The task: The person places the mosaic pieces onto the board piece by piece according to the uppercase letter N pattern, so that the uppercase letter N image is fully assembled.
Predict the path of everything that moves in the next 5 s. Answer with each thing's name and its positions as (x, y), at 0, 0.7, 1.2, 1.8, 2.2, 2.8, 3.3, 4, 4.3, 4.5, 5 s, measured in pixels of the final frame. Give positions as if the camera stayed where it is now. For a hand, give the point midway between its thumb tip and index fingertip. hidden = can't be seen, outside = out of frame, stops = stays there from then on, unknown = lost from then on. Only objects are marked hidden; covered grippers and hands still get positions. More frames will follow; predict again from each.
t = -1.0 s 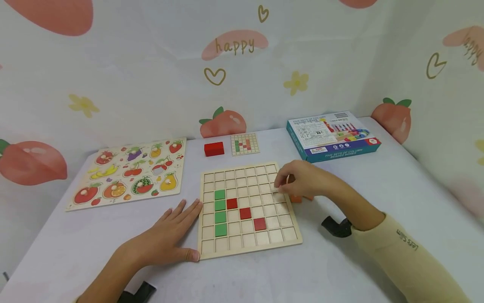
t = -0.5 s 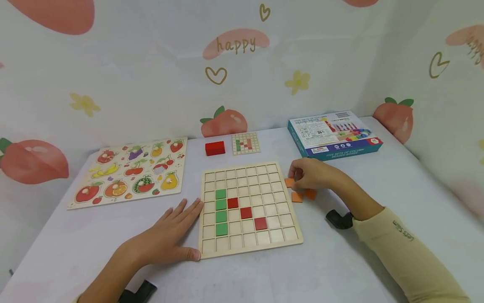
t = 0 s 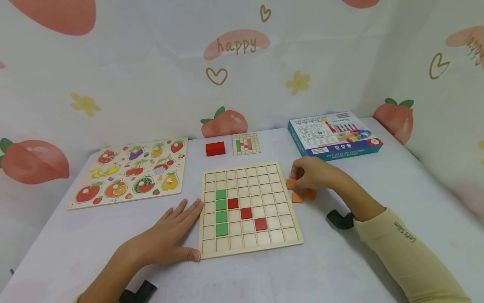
orange square mosaic tile: (291, 183) (278, 191) (264, 208) (258, 211) stops
orange square mosaic tile: (297, 198) (297, 198) (297, 198) (297, 198) (297, 198) (297, 198) (298, 200) (296, 200) (292, 197) (283, 197) (262, 195)
right hand: (292, 185) (278, 188) (266, 206) (262, 210) (277, 201) (299, 201) (300, 201) (296, 199) (291, 195) (282, 195) (262, 194)

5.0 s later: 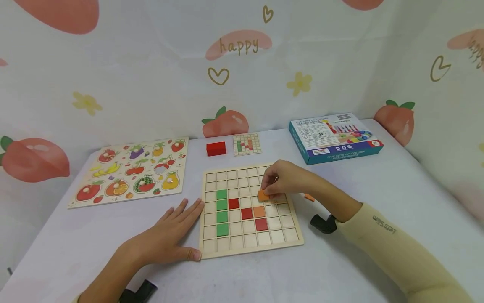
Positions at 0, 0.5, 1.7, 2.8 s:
right hand: (263, 194) (258, 199) (307, 197) unknown

